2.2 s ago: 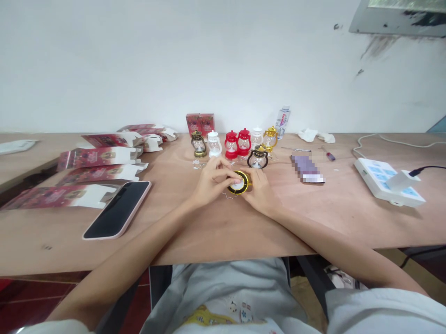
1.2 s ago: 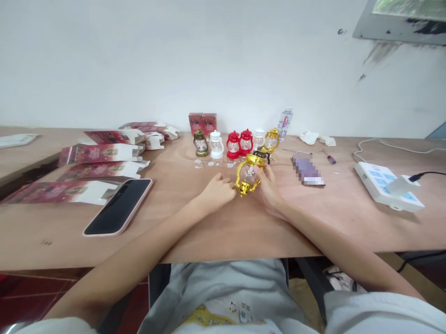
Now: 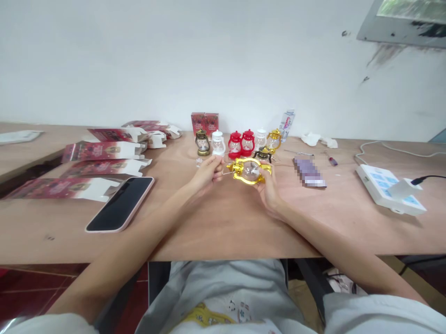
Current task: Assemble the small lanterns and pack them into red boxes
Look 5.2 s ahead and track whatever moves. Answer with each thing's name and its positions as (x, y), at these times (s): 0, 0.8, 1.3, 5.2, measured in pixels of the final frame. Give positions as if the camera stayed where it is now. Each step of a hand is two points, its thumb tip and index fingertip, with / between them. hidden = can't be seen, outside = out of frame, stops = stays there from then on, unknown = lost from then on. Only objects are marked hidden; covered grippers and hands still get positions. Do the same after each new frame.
gold lantern: (251, 171) (248, 173) (248, 171) (239, 178)
right hand: (260, 169)/(262, 164) (259, 168)/(258, 165) (259, 167)/(257, 162) (234, 188)/(239, 171)

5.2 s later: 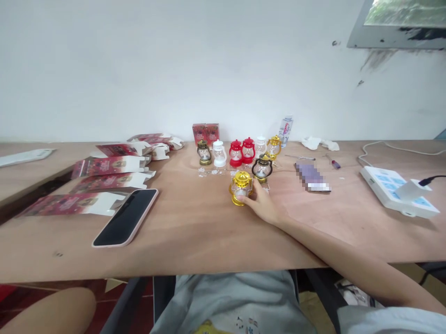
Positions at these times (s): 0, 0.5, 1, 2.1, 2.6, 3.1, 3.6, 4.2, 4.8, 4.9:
red cardboard lantern box: (111, 165) (111, 165) (111, 165) (111, 164) (203, 166) (197, 173) (201, 179) (204, 184) (202, 187) (196, 194)
right hand: (238, 197)/(241, 179) (240, 197)/(246, 171) (237, 202)/(242, 174) (246, 200)/(258, 177) (232, 217)/(227, 202) (239, 192)/(227, 179) (238, 192)/(236, 195) (238, 190)/(233, 181) (236, 196)/(231, 186) (234, 200)/(230, 188)

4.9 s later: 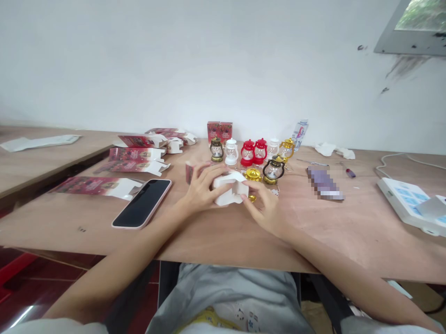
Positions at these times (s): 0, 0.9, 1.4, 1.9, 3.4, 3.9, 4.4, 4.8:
gold lantern: (253, 181) (253, 181) (253, 181) (253, 181) (255, 179) (237, 149) (246, 152) (234, 161)
red cardboard lantern box: (219, 183) (218, 187) (219, 187) (218, 187) (226, 182) (226, 184) (227, 186) (229, 191)
left hand: (231, 198)/(233, 187) (231, 199)/(234, 186) (238, 207)/(239, 193) (239, 213)/(238, 199) (229, 188)/(222, 157) unknown
right hand: (246, 196)/(243, 184) (242, 198)/(240, 189) (239, 202)/(246, 194) (236, 203)/(243, 190) (250, 188)/(260, 157) (246, 139)/(256, 126) (250, 149)/(263, 128) (228, 170)/(236, 141)

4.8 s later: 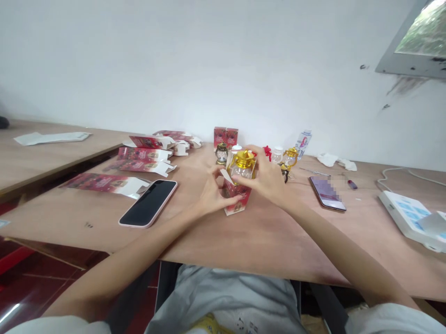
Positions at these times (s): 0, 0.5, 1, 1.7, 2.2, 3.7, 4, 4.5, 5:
gold lantern: (244, 166) (242, 172) (246, 185) hidden hidden hidden hidden hidden hidden
red cardboard lantern box: (236, 195) (237, 194) (240, 195) (239, 196) (239, 196) (244, 139) stops
black and bronze lantern: (284, 172) (284, 172) (284, 172) (284, 172) (284, 172) (284, 172) (271, 176) (258, 169) (224, 175)
left hand: (240, 198)/(226, 169) (240, 197)/(234, 162) (240, 203)/(242, 176) (241, 197)/(230, 166) (241, 198)/(235, 169) (234, 198)/(229, 181) (234, 197)/(230, 181) (244, 195)/(239, 176) (233, 182)/(226, 166)
right hand: (236, 175)/(245, 147) (237, 178)/(241, 172) (251, 172)/(251, 151) (242, 181)/(228, 172) (241, 185)/(228, 175) (249, 133)/(251, 120) (274, 176)/(270, 166) (262, 173)/(262, 172) (273, 196)/(269, 190)

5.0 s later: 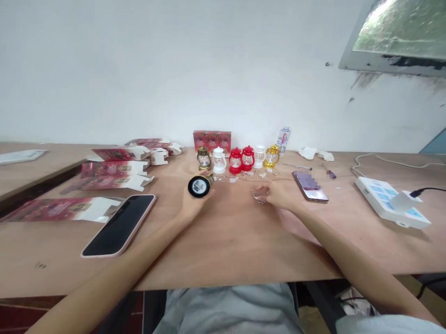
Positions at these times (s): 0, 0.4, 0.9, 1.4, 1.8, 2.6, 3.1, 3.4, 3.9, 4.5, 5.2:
black and bronze lantern: (199, 186) (202, 186) (209, 187) (216, 193) (219, 194) (225, 196) (229, 201) (231, 204) (231, 202) (223, 196) (230, 204)
silver button battery: hidden hidden hidden hidden (246, 194) (239, 197) (236, 202) (236, 204) hidden hidden hidden
silver button battery: hidden hidden hidden hidden hidden hidden hidden hidden hidden (252, 200) (234, 203)
left hand: (215, 188)/(207, 172) (213, 191)/(206, 175) (216, 194)/(208, 176) (218, 200)/(218, 182) (221, 202)/(220, 184) (226, 205)/(225, 189) (229, 208)/(229, 192) (231, 212)/(233, 194) (230, 212)/(232, 193) (222, 207)/(225, 188) (232, 213)/(234, 195)
right hand: (259, 197)/(255, 191) (253, 199)/(251, 202) (249, 195)/(245, 194) (251, 199)/(245, 201) (248, 195)/(249, 197) (240, 200)/(240, 196) (240, 203)/(235, 203) (240, 202)/(236, 205) (243, 199)/(237, 198) (255, 200)/(252, 203) (236, 200)/(236, 202)

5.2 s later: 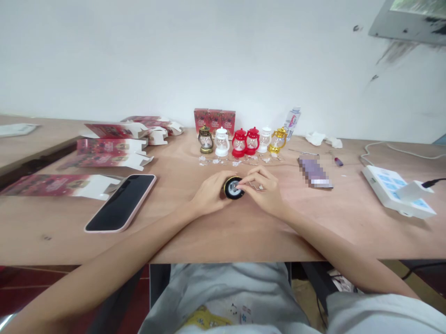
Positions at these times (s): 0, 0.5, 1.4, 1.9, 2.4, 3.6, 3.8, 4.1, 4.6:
black and bronze lantern: (232, 187) (228, 181) (233, 188) (234, 188) (232, 182) (223, 177) (224, 177) (227, 179) (229, 178)
silver button battery: hidden (261, 186) (238, 187) (238, 187) hidden hidden hidden hidden hidden
left hand: (234, 196)/(237, 178) (226, 192)/(231, 172) (234, 196)/(237, 178) (235, 197)/(238, 179) (229, 194)/(234, 173) (227, 186)/(226, 171) (229, 186)/(225, 171) (231, 187)/(225, 166) (229, 187)/(227, 170)
right hand: (240, 183)/(239, 185) (262, 185)/(259, 189) (240, 187)/(238, 187) (242, 187)/(239, 188) (253, 181)/(243, 173) (244, 189)/(246, 192) (245, 190)/(248, 194) (245, 201)/(243, 195) (243, 187)/(243, 186)

